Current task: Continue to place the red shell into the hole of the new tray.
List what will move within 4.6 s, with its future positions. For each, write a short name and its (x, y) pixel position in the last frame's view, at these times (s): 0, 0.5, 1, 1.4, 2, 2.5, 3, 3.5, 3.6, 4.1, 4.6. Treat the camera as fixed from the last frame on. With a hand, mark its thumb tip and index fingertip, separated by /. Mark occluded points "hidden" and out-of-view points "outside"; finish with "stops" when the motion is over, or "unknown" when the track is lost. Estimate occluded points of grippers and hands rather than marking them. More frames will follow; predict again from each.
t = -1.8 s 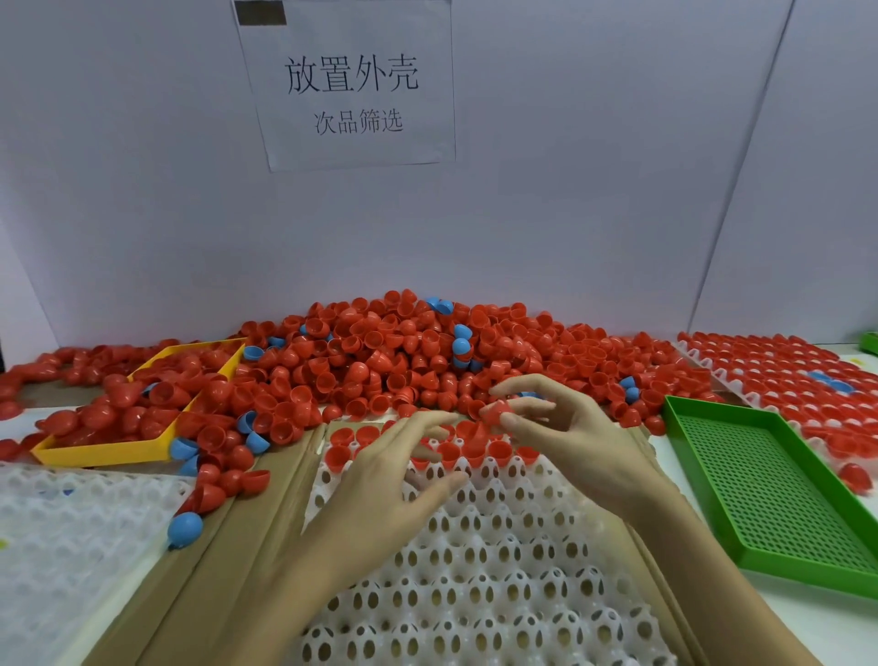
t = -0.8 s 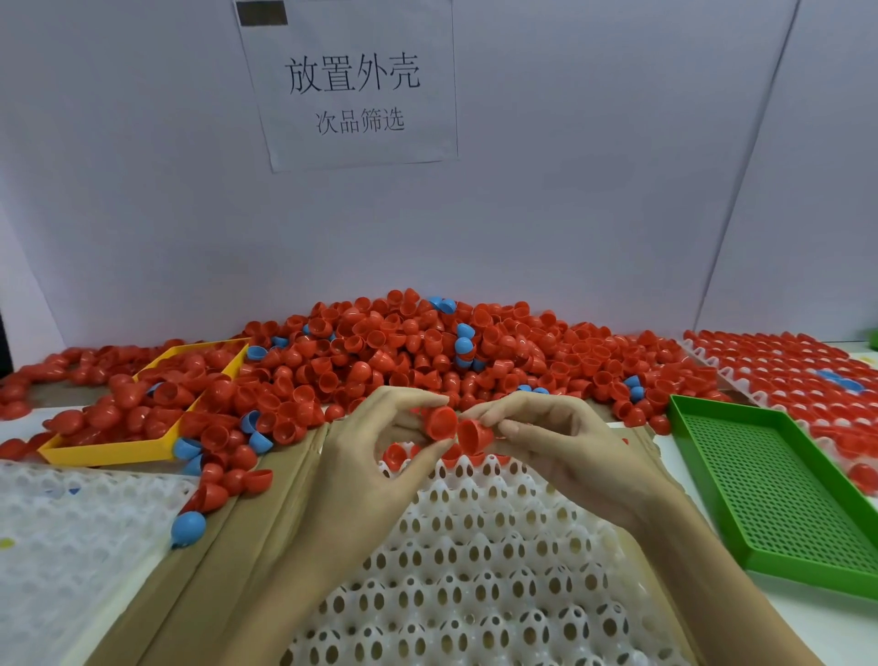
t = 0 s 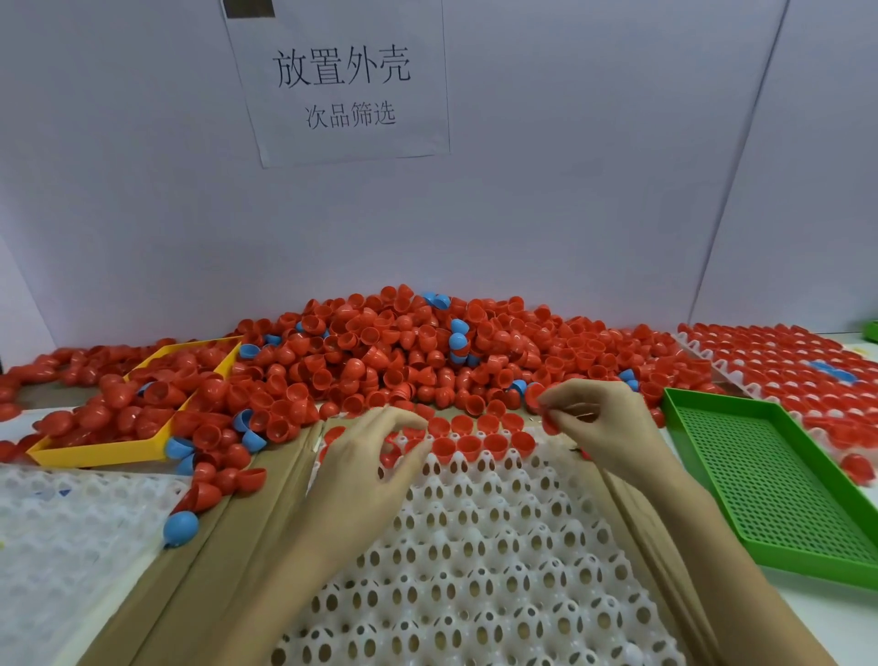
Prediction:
red plastic half shell: hidden hidden hidden hidden (436, 412) (432, 424) (464, 438) (444, 498) (389, 469) (331, 489) (327, 489)
left hand: (428, 442)/(432, 425) (349, 437)/(321, 429) (331, 426)/(310, 419) (330, 416)/(316, 411) (440, 444)/(435, 398) (440, 439)/(429, 410) (438, 439)/(441, 445) (445, 483)/(456, 468) (398, 459)/(409, 446) (344, 465)/(355, 449) (334, 425)/(336, 428)
right hand: (551, 416)/(536, 403) (538, 418)/(535, 417) (525, 382)/(519, 364) (498, 399)/(475, 401) (458, 438)/(450, 393) (459, 437)/(442, 411) (475, 419)/(465, 416) (468, 415)/(451, 455) (488, 404)/(464, 438) (533, 400)/(521, 426) (601, 400)/(575, 380)

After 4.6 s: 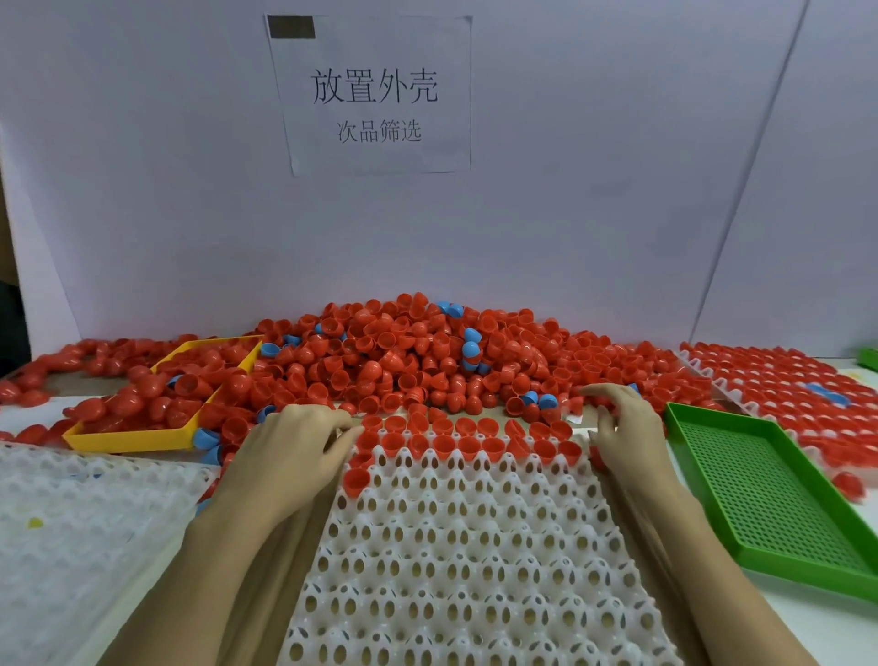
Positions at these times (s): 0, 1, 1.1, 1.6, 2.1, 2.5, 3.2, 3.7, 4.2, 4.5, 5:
red plastic half shell: hidden (549, 398) (537, 405) (508, 438) (500, 443) (492, 462) (468, 465) (388, 469) (383, 474) (387, 483) (387, 483)
red plastic half shell: hidden hidden hidden (499, 472) (471, 451) (457, 450) (445, 440) hidden hidden hidden hidden
left hand: (359, 421)/(359, 425) (416, 436)/(418, 436) (438, 444)/(447, 434) (482, 468)/(496, 453) (475, 459)/(475, 440) (460, 444)/(453, 422) (466, 455)/(449, 436) (388, 451)/(397, 441) (410, 466)/(403, 459) (405, 449)/(397, 446) (399, 442)/(390, 442)
right hand: (608, 410)/(584, 391) (563, 384)/(541, 379) (553, 391)/(527, 388) (515, 414)/(493, 434) (509, 438)/(488, 428) (498, 459)/(481, 446) (476, 468)/(471, 462) (534, 417)/(514, 418) (577, 404)/(561, 398) (584, 405)/(573, 395) (581, 424)/(568, 378)

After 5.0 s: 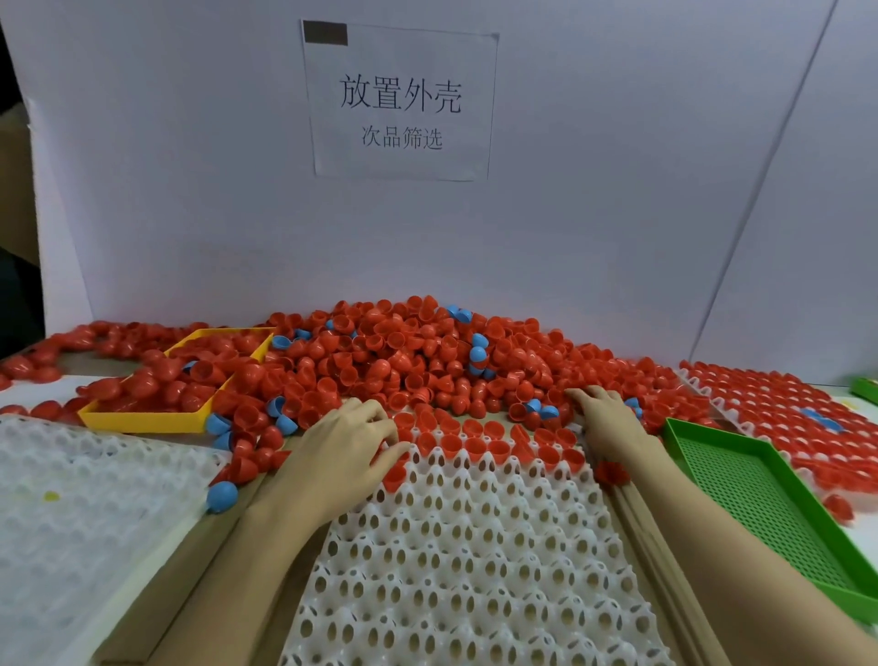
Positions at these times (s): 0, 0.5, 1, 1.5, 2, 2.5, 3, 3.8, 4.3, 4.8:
red plastic half shell: hidden (585, 400) (521, 428) (499, 444) (488, 475) (404, 470) (422, 479) stops
red plastic half shell: (610, 468) (610, 468) (610, 468) (610, 468) (610, 468) (610, 468) (610, 468) (610, 468) (536, 450) (469, 434)
red plastic half shell: hidden hidden hidden hidden hidden hidden hidden (631, 439) (562, 394) (506, 432)
left hand: (410, 438)/(399, 438) (416, 440)/(408, 443) (490, 472)/(511, 424) (463, 442)/(472, 439) (485, 448)/(480, 460) (409, 450)/(408, 447) (423, 467)/(431, 461) (428, 450)/(431, 452) (450, 444)/(459, 427) (474, 428)/(478, 410)
right hand: (582, 433)/(571, 388) (578, 396)/(577, 381) (521, 441)/(503, 405) (495, 459)/(501, 434) (481, 470)/(488, 460) (568, 400)/(540, 424) (622, 390)/(592, 408) (628, 449)/(610, 429) (554, 416)/(560, 389) (498, 446)/(505, 395)

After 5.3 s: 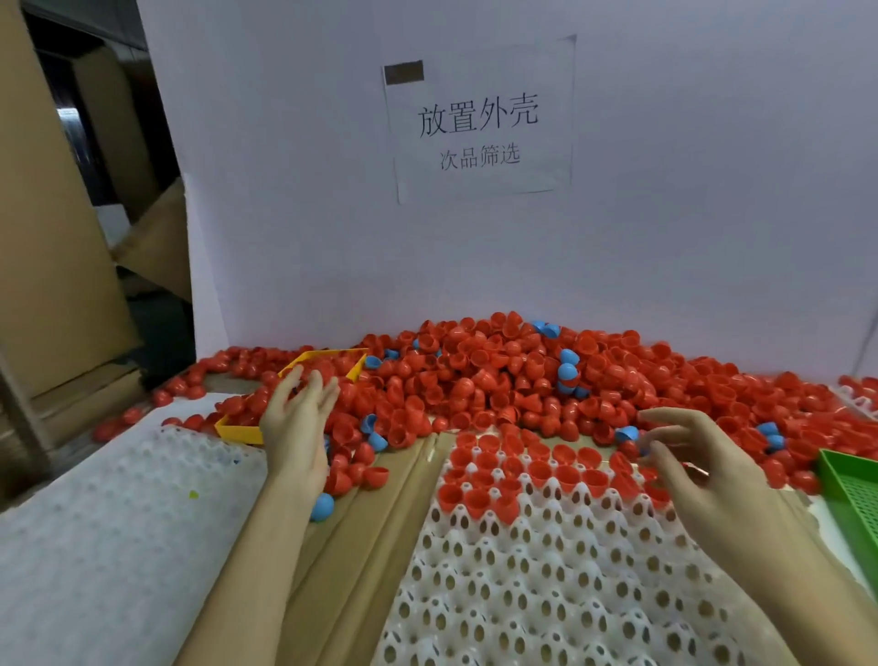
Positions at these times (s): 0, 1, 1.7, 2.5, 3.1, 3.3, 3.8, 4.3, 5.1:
red plastic half shell: hidden (489, 384) (530, 441) (517, 461) (543, 469) (541, 458) (333, 381) hidden hidden
red plastic half shell: hidden hidden (572, 450) (551, 463) (577, 473) (584, 475) (619, 458) (609, 474) (524, 485)
left hand: (318, 374)/(308, 362) (477, 391)/(493, 367) (552, 443)/(557, 406) (561, 478)/(555, 436) (580, 477)/(585, 447) (548, 460)/(553, 436) (353, 388)/(329, 355) (593, 502)/(610, 478) (527, 480)/(539, 470)
right hand: (654, 446)/(644, 419) (668, 446)/(648, 430) (613, 479)/(596, 431) (706, 442)/(730, 411) (574, 495)/(566, 461) (584, 493)/(583, 464) (617, 476)/(609, 445) (601, 495)/(605, 464) (639, 458)/(614, 468)

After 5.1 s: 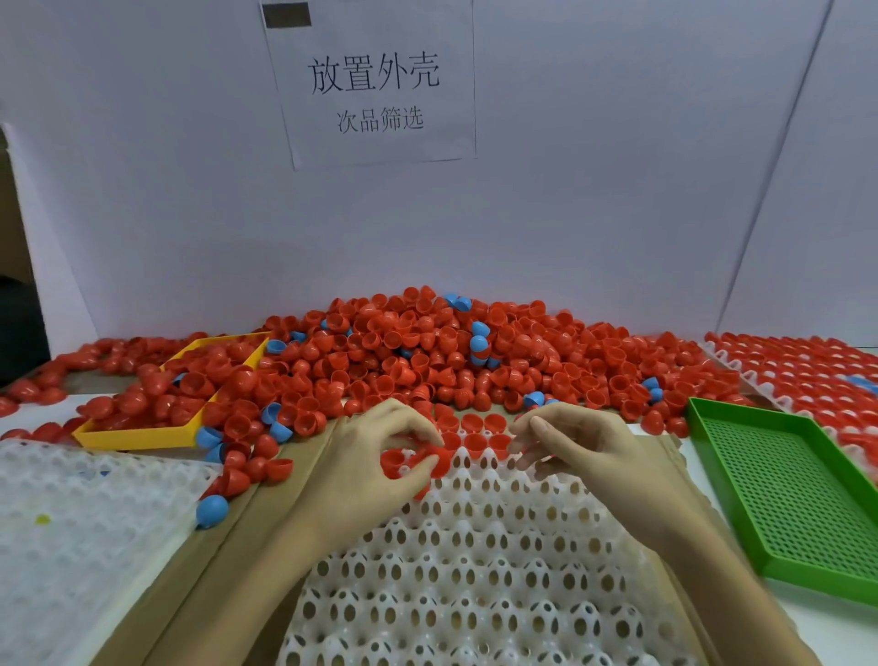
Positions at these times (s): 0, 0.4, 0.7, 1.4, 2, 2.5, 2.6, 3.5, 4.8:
red plastic half shell: (429, 461) (448, 488) (446, 484) (452, 480) stops
red plastic half shell: hidden hidden hidden (592, 412) (551, 411) (501, 459) (489, 452) (481, 470) (483, 482)
left hand: (432, 456)/(442, 445) (450, 479)/(458, 471) (456, 486)/(461, 476) (451, 500)/(464, 474) (461, 491)/(456, 499) (488, 492)/(511, 459) (469, 471)/(487, 454) (474, 462)/(471, 446) (440, 466)/(455, 451)
right hand: (536, 422)/(514, 434) (562, 402)/(538, 410) (604, 394)/(580, 394) (599, 429)/(585, 414) (551, 411)/(548, 393) (509, 448)/(494, 438) (505, 446)/(490, 434) (482, 463)/(498, 500) (557, 400)/(537, 372)

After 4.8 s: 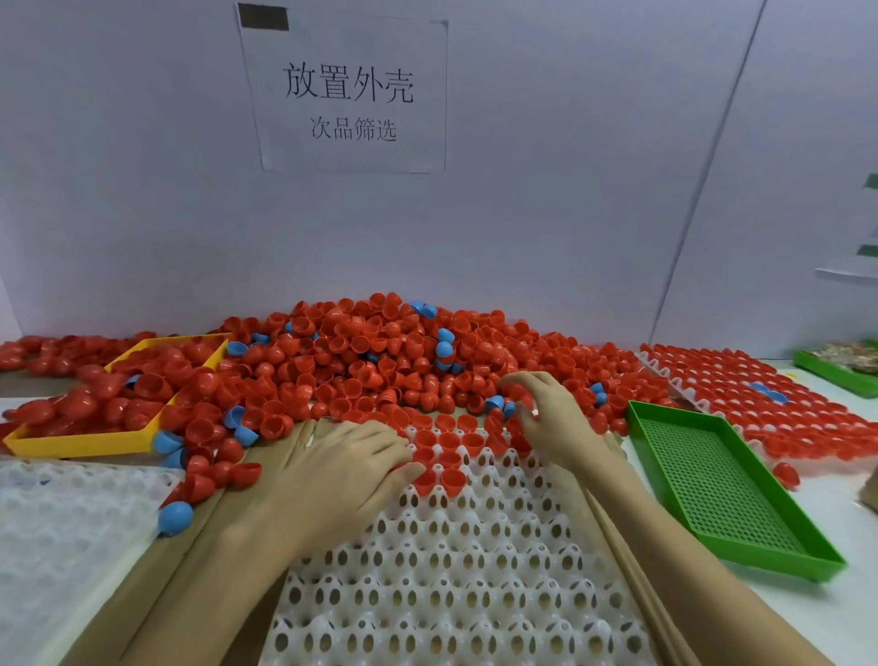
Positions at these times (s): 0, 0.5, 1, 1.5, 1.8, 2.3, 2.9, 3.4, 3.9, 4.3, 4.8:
red plastic half shell: hidden (519, 384) (499, 403) (463, 437) (467, 436) (536, 372) hidden hidden hidden hidden hidden
red plastic half shell: hidden hidden (477, 417) (434, 448) (436, 448) (390, 418) (391, 419) (397, 427) (454, 462) (348, 381) hidden
red plastic half shell: hidden hidden (469, 492) (469, 492) (469, 492) (469, 492) (460, 495) (486, 427) (457, 498) stops
left hand: (421, 462)/(429, 450) (420, 468)/(424, 468) (447, 456)/(447, 420) (454, 464)/(451, 422) (453, 452)/(451, 428) (382, 393)/(400, 404) (385, 393)/(405, 410) (387, 401)/(410, 417) (461, 467)/(456, 430) (354, 390)/(348, 375) (278, 376)/(263, 339)
right hand: (519, 402)/(501, 377) (517, 397)/(509, 374) (499, 415)/(491, 382) (473, 452)/(453, 415) (474, 450)/(455, 416) (529, 390)/(558, 348) (456, 504)/(444, 491) (494, 423)/(486, 421) (463, 452)/(460, 458) (498, 412)/(481, 424) (507, 406)/(491, 418)

